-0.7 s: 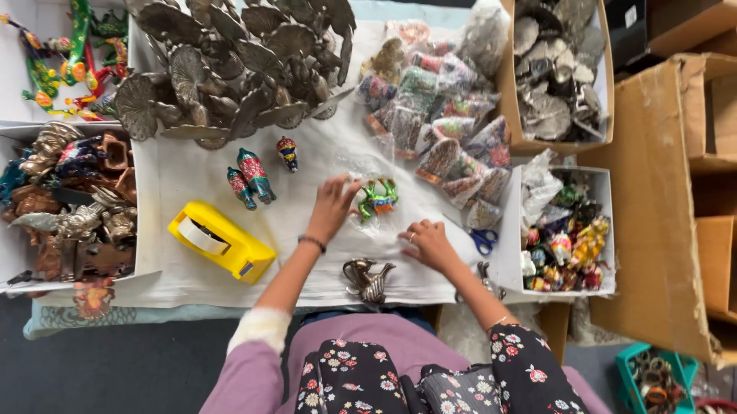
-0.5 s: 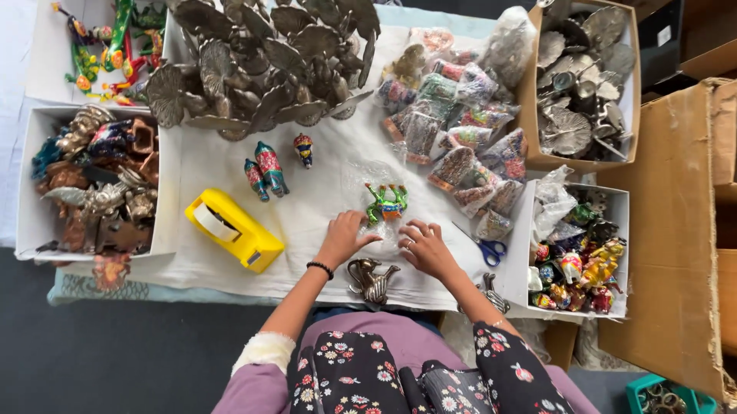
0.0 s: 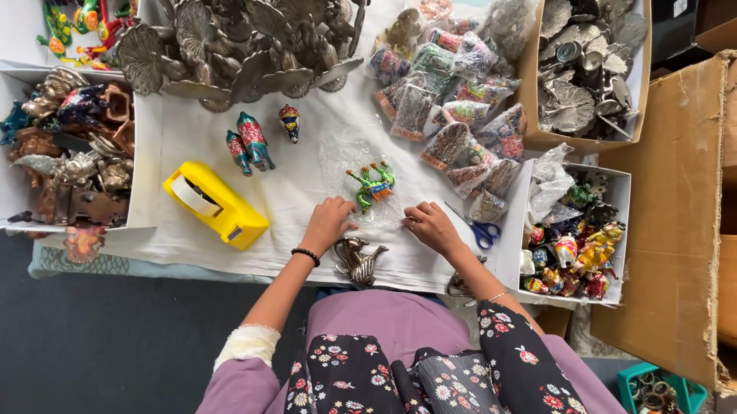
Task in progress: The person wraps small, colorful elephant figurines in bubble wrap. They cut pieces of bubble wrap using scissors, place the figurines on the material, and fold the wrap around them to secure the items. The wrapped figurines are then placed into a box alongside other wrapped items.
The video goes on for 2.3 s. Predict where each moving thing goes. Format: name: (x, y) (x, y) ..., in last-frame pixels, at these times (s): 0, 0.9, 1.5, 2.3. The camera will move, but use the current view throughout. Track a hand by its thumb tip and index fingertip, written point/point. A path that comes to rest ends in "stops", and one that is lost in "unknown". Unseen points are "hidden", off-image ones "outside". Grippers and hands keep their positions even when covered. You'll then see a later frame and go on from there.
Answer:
green painted elephant figurine: (373, 187) (373, 187) (368, 173) (368, 168)
clear bubble wrap sheet: (364, 187) (364, 173) (362, 162) (368, 168)
left hand: (357, 226)/(352, 212) (345, 200)/(341, 198) (366, 202)/(369, 184) (370, 184)/(373, 156)
right hand: (405, 225)/(406, 223) (399, 183)/(402, 182) (381, 161)/(393, 150) (390, 190)/(381, 185)

